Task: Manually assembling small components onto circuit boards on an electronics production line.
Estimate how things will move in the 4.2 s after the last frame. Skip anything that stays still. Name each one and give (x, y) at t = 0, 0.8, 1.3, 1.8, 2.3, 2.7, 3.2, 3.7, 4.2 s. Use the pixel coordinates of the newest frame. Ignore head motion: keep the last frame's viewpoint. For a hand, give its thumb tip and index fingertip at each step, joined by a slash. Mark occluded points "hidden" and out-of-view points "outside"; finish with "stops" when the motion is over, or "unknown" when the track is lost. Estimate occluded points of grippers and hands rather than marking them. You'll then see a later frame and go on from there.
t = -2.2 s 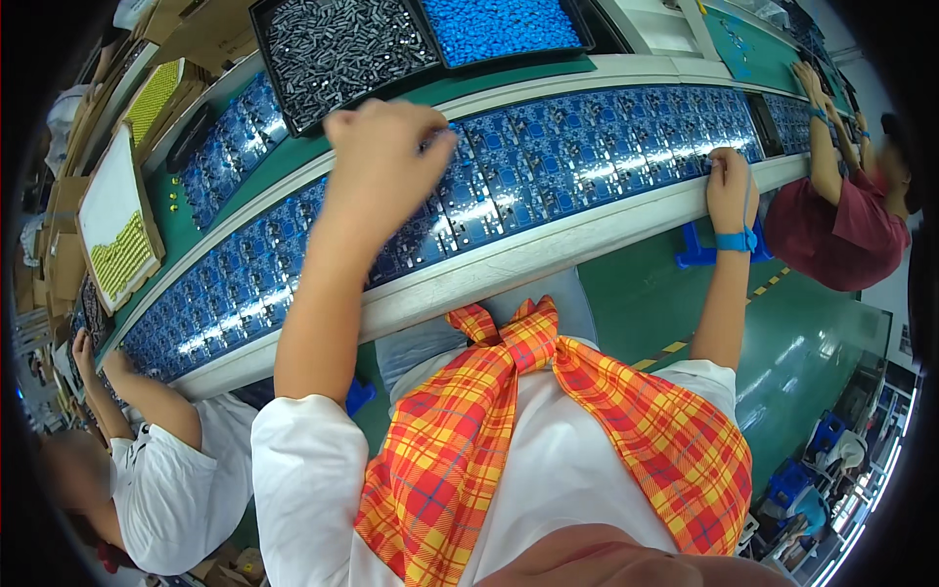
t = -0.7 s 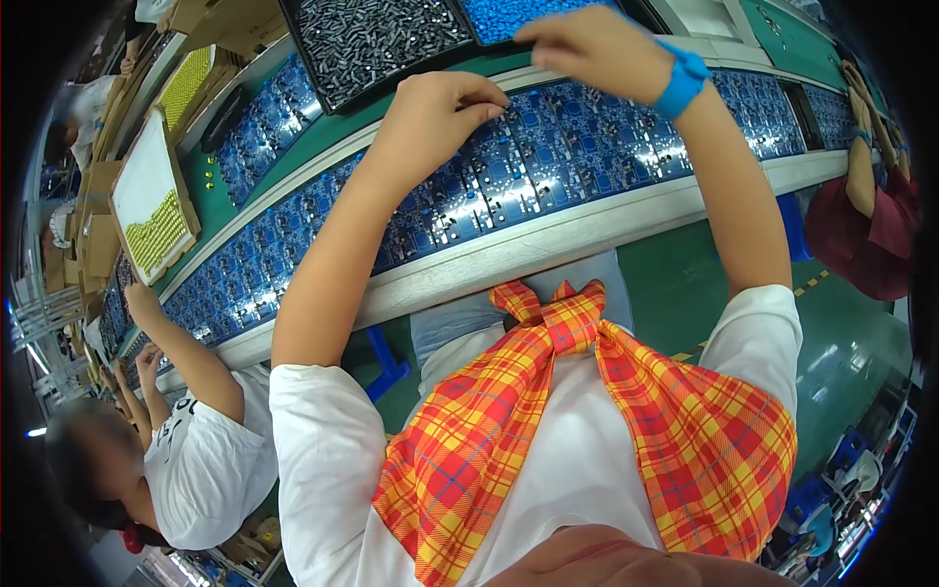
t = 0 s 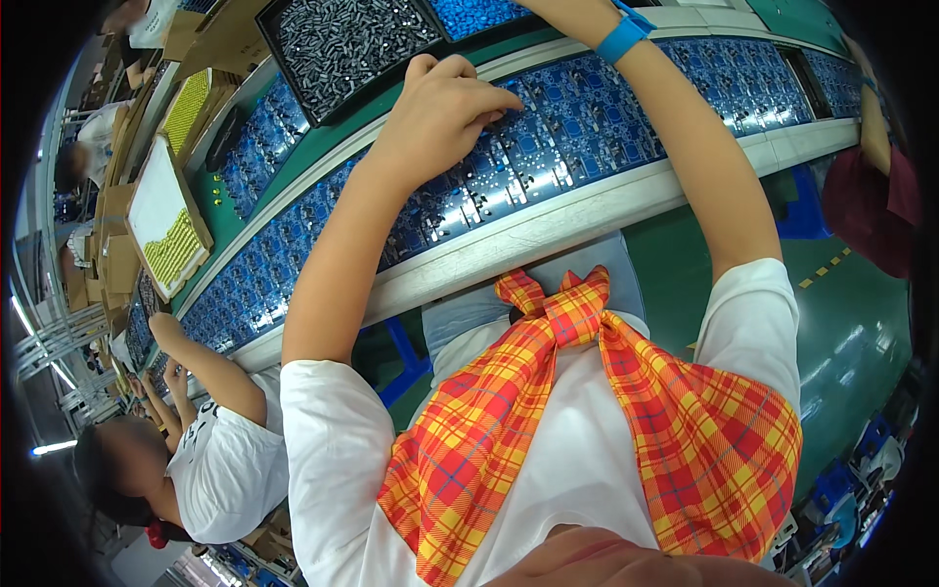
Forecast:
small black capacitor: hidden hidden hidden (478, 94) (486, 118) (503, 127) (513, 131) stops
left hand: (493, 113)/(512, 106) (436, 65)/(452, 54) (381, 36)/(380, 38) (466, 97)/(472, 84) (477, 124)/(484, 109) (495, 132)/(502, 118) (505, 135)/(511, 120) (506, 139)/(514, 124) (507, 142)/(515, 127)
right hand: outside (535, 2)/(526, 1) (544, 103)/(536, 95) (538, 107)/(535, 102) (587, 55)/(571, 46) (587, 73)/(570, 64) (596, 76)/(583, 72) (599, 78)/(589, 66) (595, 79)/(601, 74)

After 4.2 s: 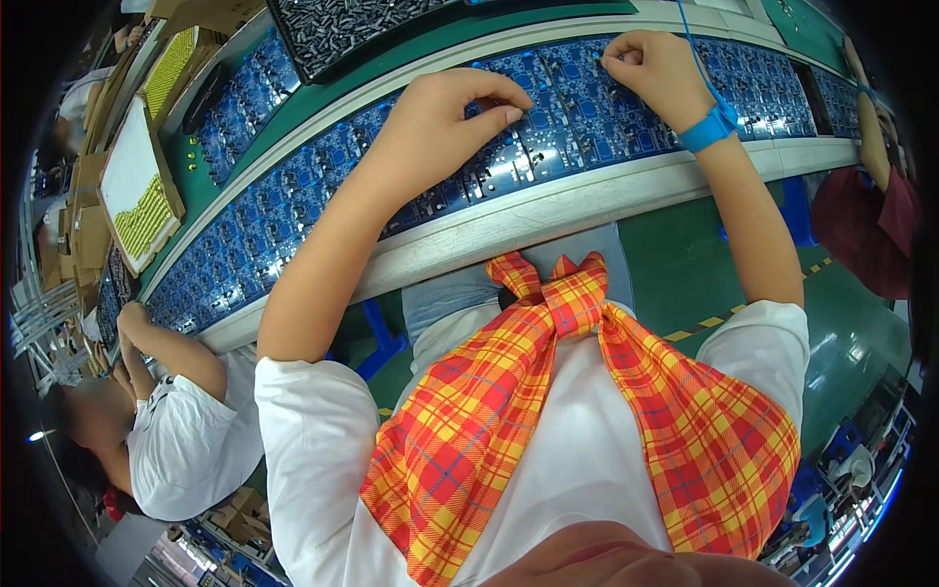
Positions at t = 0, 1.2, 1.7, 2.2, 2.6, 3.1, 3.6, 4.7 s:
left hand: (515, 115)/(524, 100) (511, 117)/(521, 102) (512, 118)/(524, 105) (514, 119)/(524, 106) (511, 120)/(523, 105) (506, 118)/(515, 105) (508, 123)/(513, 113) (513, 124)/(518, 122)
right hand: (608, 63)/(613, 58) (618, 62)/(623, 59) (613, 62)/(622, 57) (619, 54)/(626, 52) (641, 60)/(641, 56) (599, 84)/(592, 70) (566, 78)/(555, 65) (577, 89)/(563, 71)

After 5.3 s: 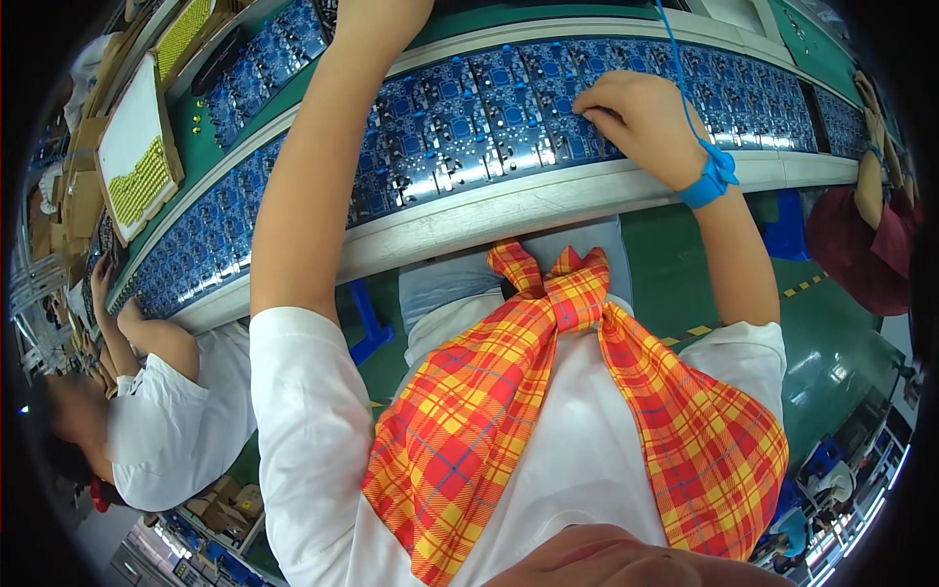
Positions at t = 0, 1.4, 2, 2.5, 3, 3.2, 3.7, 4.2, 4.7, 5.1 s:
small blue component: hidden hidden hidden hidden hidden hidden outside outside outside (601, 1)
left hand: outside (541, 144)/(569, 128) (534, 148)/(573, 149) (530, 142)/(569, 138) (484, 172)/(497, 164) (486, 168)/(500, 164) (488, 169)/(497, 167) (486, 180)/(493, 176) (508, 173)/(512, 169) (514, 174)/(513, 170)
right hand: (589, 111)/(580, 102) outside outside outside outside outside outside outside outside outside/(604, 0)

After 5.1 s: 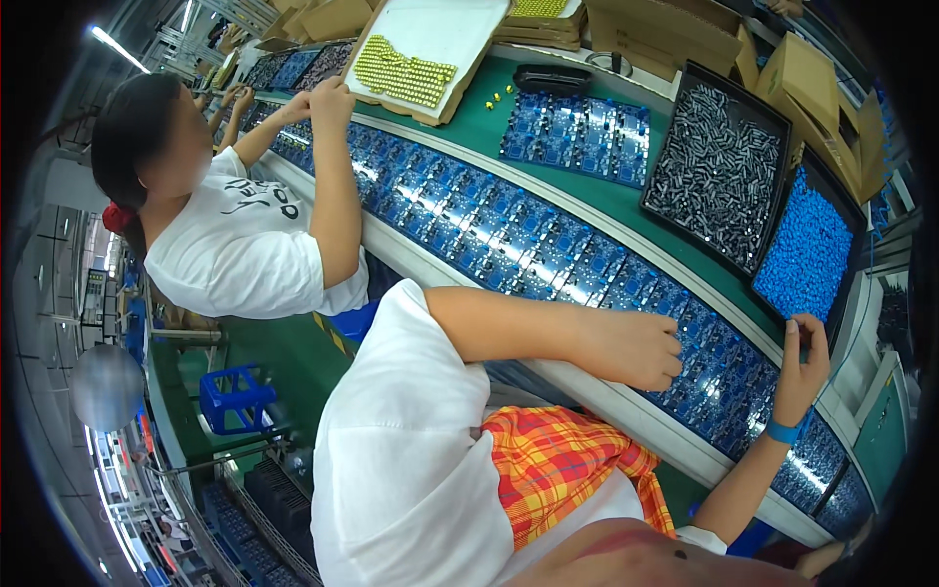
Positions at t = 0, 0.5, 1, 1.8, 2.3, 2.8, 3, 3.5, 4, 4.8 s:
small blue component: (792, 320) (794, 323) (789, 322) (775, 317) (776, 319) (772, 322) (773, 322) (762, 307) (768, 288) (776, 296)
left hand: (645, 381)/(646, 377) (644, 382)/(647, 378) (641, 380)/(645, 378) (642, 386)/(646, 382) (641, 383)/(641, 381) (633, 382)/(635, 382) (634, 382)/(638, 381) (621, 378)/(631, 380) (633, 365)/(638, 364) (633, 370)/(635, 367)
right hand: (795, 321)/(795, 320) (794, 326)/(795, 322) (789, 324)/(790, 321) (775, 321)/(777, 316) (775, 322)/(776, 318) (773, 323)/(775, 318) (772, 324)/(774, 318) (762, 314)/(765, 307) (763, 295)/(765, 291) (770, 301)/(772, 296)

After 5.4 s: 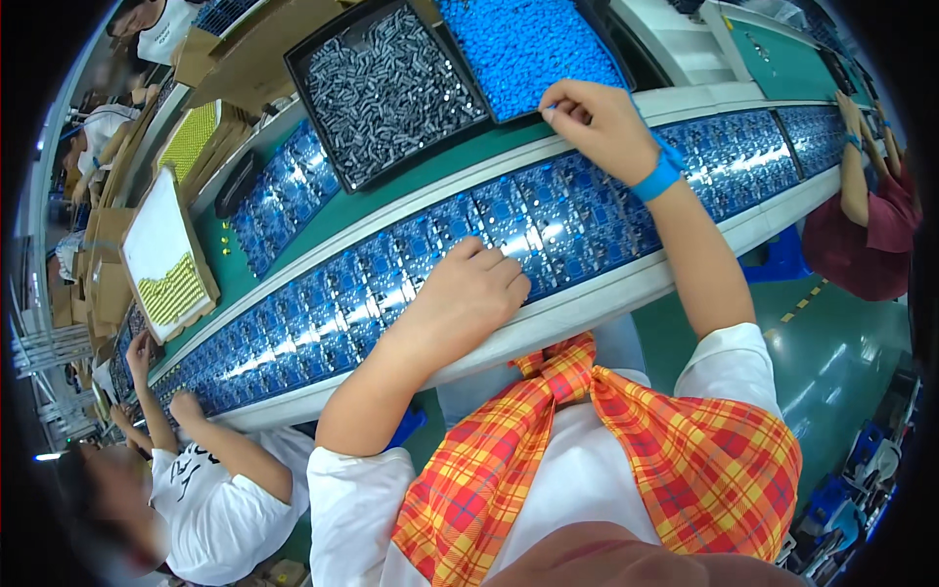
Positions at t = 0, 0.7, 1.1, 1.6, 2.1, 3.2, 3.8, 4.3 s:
left hand: (509, 299)/(506, 294) (510, 300)/(507, 295) (504, 302)/(509, 293) (505, 300)/(510, 295) (511, 304)/(511, 300) (512, 304)/(516, 293) (519, 304)/(520, 292) (411, 184)/(384, 140)

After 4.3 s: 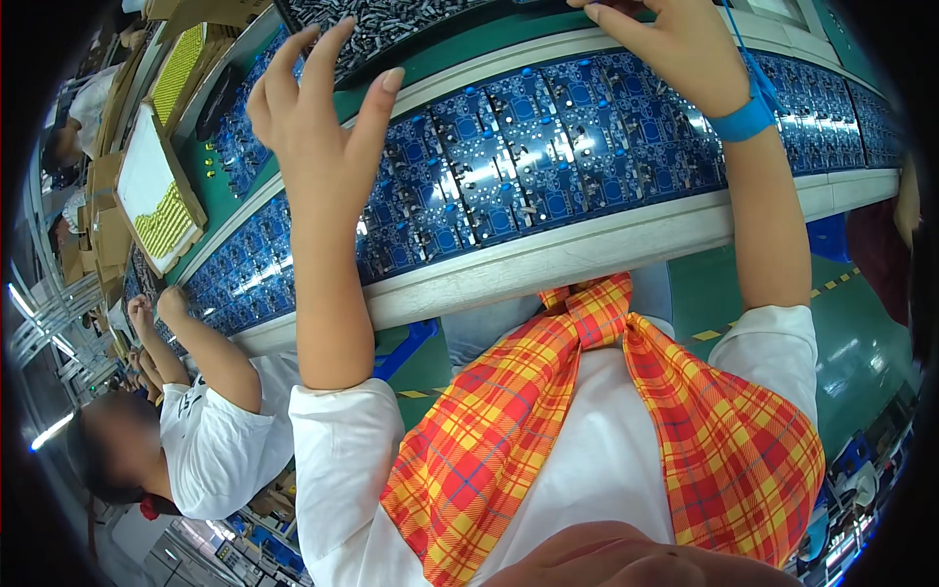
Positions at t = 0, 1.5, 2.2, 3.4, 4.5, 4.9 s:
left hand: (404, 78)/(366, 28) (408, 58)/(381, 30) (379, 8)/(372, 5) (564, 72)/(568, 64) (556, 73)/(558, 55) (555, 74)/(559, 54)
right hand: (598, 9)/outside (631, 38)/(627, 31) (633, 42)/(629, 36) (634, 44)/(631, 39) (626, 42)/(623, 37) (633, 41)/(631, 36)

